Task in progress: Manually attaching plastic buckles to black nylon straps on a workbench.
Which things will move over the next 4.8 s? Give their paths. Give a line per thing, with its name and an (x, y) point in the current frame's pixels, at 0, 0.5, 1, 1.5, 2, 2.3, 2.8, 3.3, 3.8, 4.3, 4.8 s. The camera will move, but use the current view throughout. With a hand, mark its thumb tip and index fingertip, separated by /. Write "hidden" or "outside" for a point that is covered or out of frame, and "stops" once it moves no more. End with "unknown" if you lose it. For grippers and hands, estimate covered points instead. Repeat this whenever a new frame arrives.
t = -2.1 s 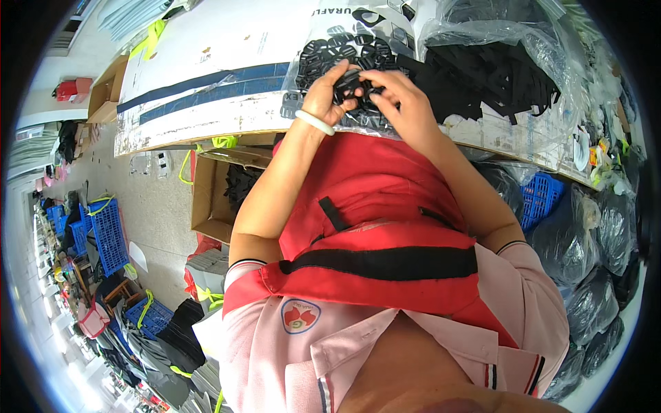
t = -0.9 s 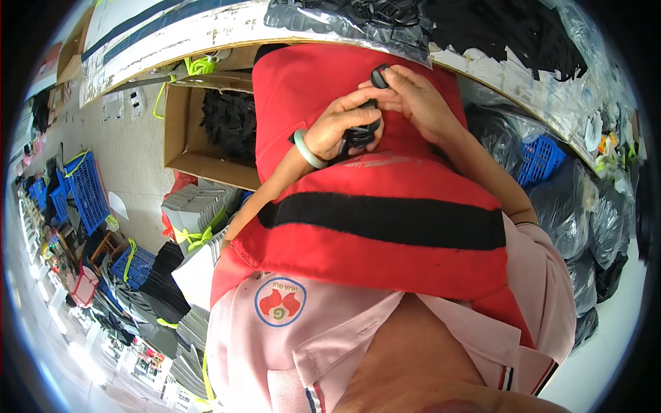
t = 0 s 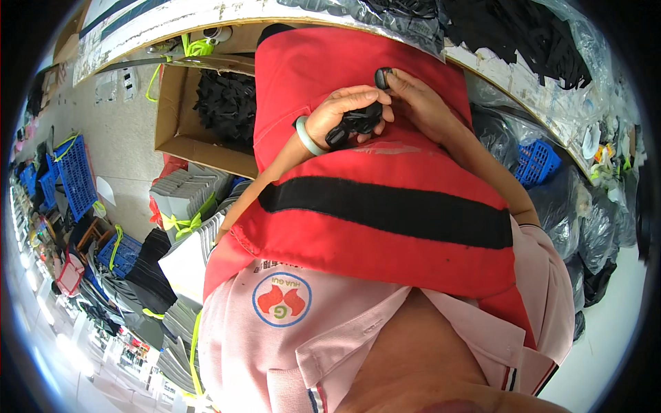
handful of black plastic buckles: (356, 121) (340, 104) (340, 87) (337, 89) (341, 80) (345, 85) (345, 83) (350, 98) (357, 97) (346, 78) (321, 59)
black plastic buckle: (383, 78) (365, 103) (351, 113) (356, 115) (359, 94) (368, 82) (345, 106) (378, 74) (380, 75) (367, 48) (350, 34)
left hand: (370, 92)/(389, 98) (338, 73)/(350, 71) (336, 65)/(347, 65) (333, 62)/(344, 62) (338, 57)/(343, 59) (342, 57)/(358, 62) (345, 57)/(354, 64) (364, 75)/(373, 74) (370, 73)/(377, 75) (360, 51)/(364, 50) (349, 49)/(346, 40)
right hand: (393, 77)/(375, 84) (370, 100)/(366, 108) (356, 117)/(348, 109) (364, 115)/(357, 113) (368, 97)/(358, 90) (374, 83)/(368, 85) (357, 106)/(344, 99) (390, 71)/(387, 79) (473, 10)/(473, 5) outside (374, 42)/(369, 53)

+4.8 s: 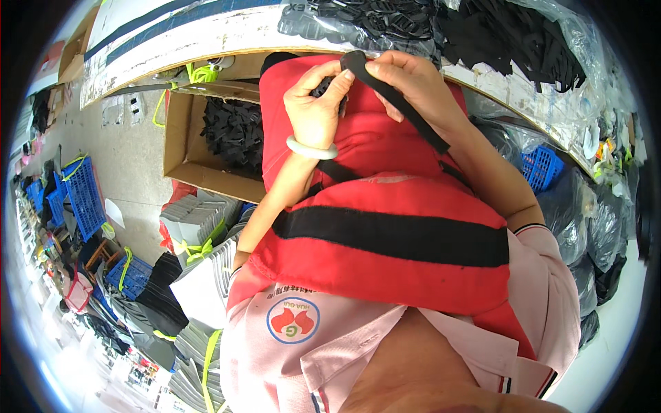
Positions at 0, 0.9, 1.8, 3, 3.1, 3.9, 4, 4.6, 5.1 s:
handful of black plastic buckles: (324, 89) (336, 115) hidden (290, 137) (294, 123) (347, 142) (347, 139) (344, 111) (330, 99)
black plastic buckle: (351, 62) (345, 83) (362, 114) hidden hidden hidden hidden hidden hidden
black plastic buckle: hidden hidden (369, 68) (375, 74) (369, 83) (377, 139) (376, 127) (358, 72) (358, 72)
black nylon strap: (401, 101) (363, 83) (357, 111) hidden hidden hidden hidden hidden hidden
left hand: (351, 77)/(348, 68) (344, 88)/(348, 85) (356, 124)/(358, 112) (303, 119)/(307, 115) (317, 115)/(318, 107) (369, 143)/(369, 144) (368, 131)/(371, 132) (354, 84)/(360, 82) (359, 88)/(355, 75)
right hand: (374, 70)/(370, 81) (373, 84)/(365, 77) (366, 98)/(360, 99) (379, 76)/(375, 71) (373, 86)/(367, 81) (450, 36)/(453, 27) (450, 30)/(452, 20) (426, 35)/(426, 26) (382, 76)/(372, 96)

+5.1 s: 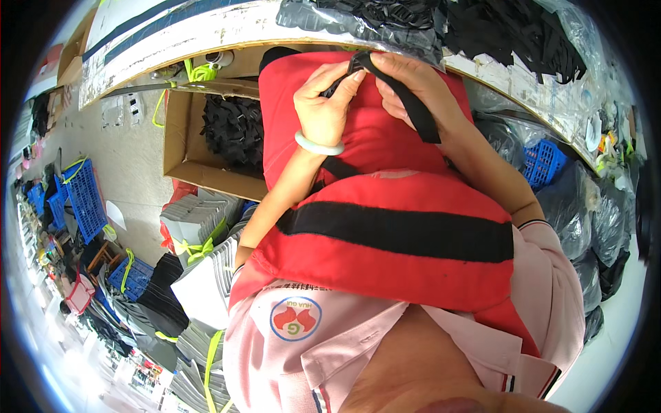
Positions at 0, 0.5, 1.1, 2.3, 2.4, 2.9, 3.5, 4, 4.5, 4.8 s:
handful of black plastic buckles: (330, 90) (328, 108) (317, 96) (307, 121) (303, 125) (247, 153) (201, 182) (315, 125) (324, 114) (347, 121)
black plastic buckle: (358, 62) (346, 80) (350, 75) (350, 102) (346, 103) (359, 112) hidden hidden hidden hidden
black plastic buckle: hidden hidden hidden hidden hidden hidden hidden (328, 105) (331, 82) (364, 88)
black nylon strap: (405, 95) (367, 94) (360, 95) (348, 106) (345, 109) (355, 113) hidden hidden hidden hidden
left hand: (359, 78)/(355, 65) (332, 75)/(343, 71) (344, 81)/(342, 72) (341, 108)/(341, 98) (339, 111)/(338, 102) (349, 121)/(350, 111) (211, 167)/(204, 155) (299, 95)/(324, 87) (322, 86)/(334, 87) (358, 93)/(363, 93)
right hand: (382, 64)/(373, 85) (362, 76)/(354, 76) (362, 91)/(370, 102) (355, 115)/(358, 121) (361, 96)/(355, 93) (359, 92)/(360, 93) (322, 101)/(315, 96) (341, 102)/(341, 107) (433, 52)/(431, 49) (471, 12)/(469, 4)

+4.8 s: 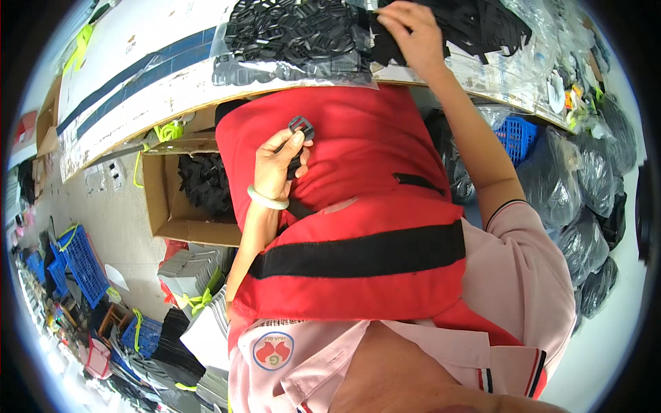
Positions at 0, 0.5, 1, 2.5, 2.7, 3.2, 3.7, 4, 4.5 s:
handful of black plastic buckles: (293, 164) (271, 139) hidden hidden hidden hidden hidden (269, 182) (280, 181)
black plastic buckle: (302, 128) (293, 112) (298, 123) (301, 156) (299, 156) (277, 176) hidden hidden hidden
black plastic buckle: hidden hidden hidden hidden hidden hidden hidden (267, 155) (297, 166)
black nylon strap: hidden (340, 141) (328, 132) (296, 154) (294, 156) (267, 159) hidden hidden hidden
left hand: (297, 135)/(303, 133) (293, 123)/(294, 116) (297, 131)/(295, 122) (297, 165)/(295, 157) (295, 167)/(292, 158) (272, 183)/(269, 175) (238, 172)/(253, 159) (232, 154)/(280, 144) (296, 164)/(301, 146)
right hand: (386, 18)/(382, 10) (311, 121)/(312, 127) (304, 113)/(300, 120) (297, 138)/(298, 138) (296, 139)/(296, 137) (268, 148)/(265, 146) (265, 191)/(253, 182) (275, 156)/(276, 159) (301, 161)/(306, 172)

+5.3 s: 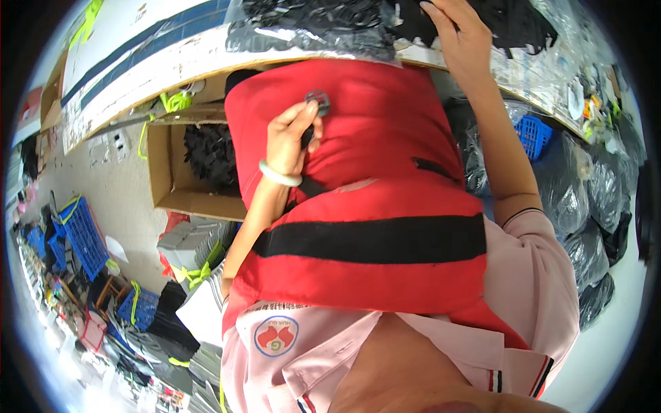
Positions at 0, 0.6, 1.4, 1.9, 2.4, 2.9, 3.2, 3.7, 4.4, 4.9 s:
handful of black plastic buckles: (307, 135) (297, 120) (298, 125) (282, 123) (282, 148) (290, 147) (294, 147) (300, 147) (322, 130) (314, 140)
black plastic buckle: (318, 103) (317, 91) (310, 95) (313, 104) (319, 131) hidden hidden hidden hidden hidden
black plastic buckle: hidden hidden hidden hidden hidden hidden hidden (306, 124) (353, 128) (330, 111)
black nylon strap: hidden (358, 108) (326, 86) (317, 112) (319, 131) hidden hidden hidden hidden hidden
left hand: (312, 107)/(319, 111) (316, 103)/(313, 93) (302, 97)/(308, 92) (313, 114)/(309, 103) (316, 137)/(313, 129) (205, 174)/(205, 162) (280, 126)/(287, 107) (298, 114)/(308, 108) (346, 130)/(348, 130) (318, 108)/(328, 114)
right hand: (425, 9)/(422, 1) (340, 83)/(336, 93) (330, 91)/(333, 87) (322, 97)/(326, 109) (322, 109)/(321, 106) (299, 142)/(293, 135) (299, 125)/(298, 126) (313, 117)/(309, 121) (359, 123)/(362, 123) (437, 49)/(430, 39)

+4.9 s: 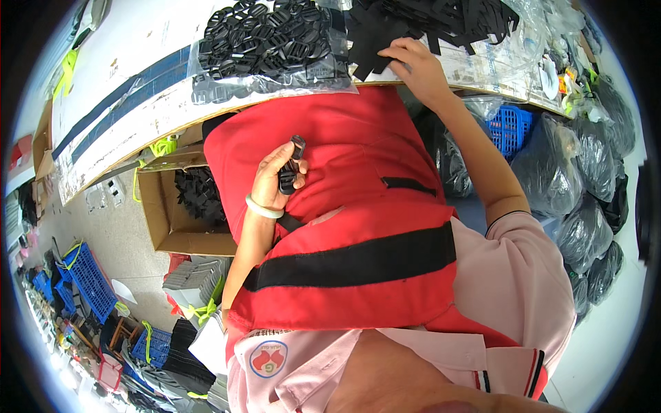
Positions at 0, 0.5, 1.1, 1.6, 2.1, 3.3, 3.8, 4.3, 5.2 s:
handful of black plastic buckles: (287, 178) (282, 169) (269, 161) (274, 176) (256, 164) (183, 253) (262, 195) (268, 201) (242, 178)
black plastic buckle: (297, 147) (291, 127) (284, 130) (282, 141) (278, 135) hidden hidden hidden hidden
black plastic buckle: hidden hidden hidden hidden hidden hidden (266, 161) (270, 165) (261, 146)
black nylon strap: hidden (369, 73) (326, 152) (309, 157) (292, 145) hidden hidden hidden hidden
black nylon strap: hidden hidden hidden hidden hidden (357, 102) (315, 167) (308, 176) (281, 155)
left hand: (286, 146)/(296, 150) (287, 135)/(294, 130) (288, 142)/(282, 131) (271, 141)/(282, 140) (273, 146)/(272, 136) (163, 239)/(161, 225) (254, 160)/(266, 161) (256, 163)/(269, 169) (256, 155)/(257, 144)
right hand: (393, 62)/(384, 54) (360, 56)/(357, 48) (302, 130)/(301, 141) (283, 138)/(283, 132) (294, 145)/(311, 151) (345, 152)/(338, 147) (309, 163)/(307, 158) (280, 166)/(284, 168) (278, 151)/(288, 155)

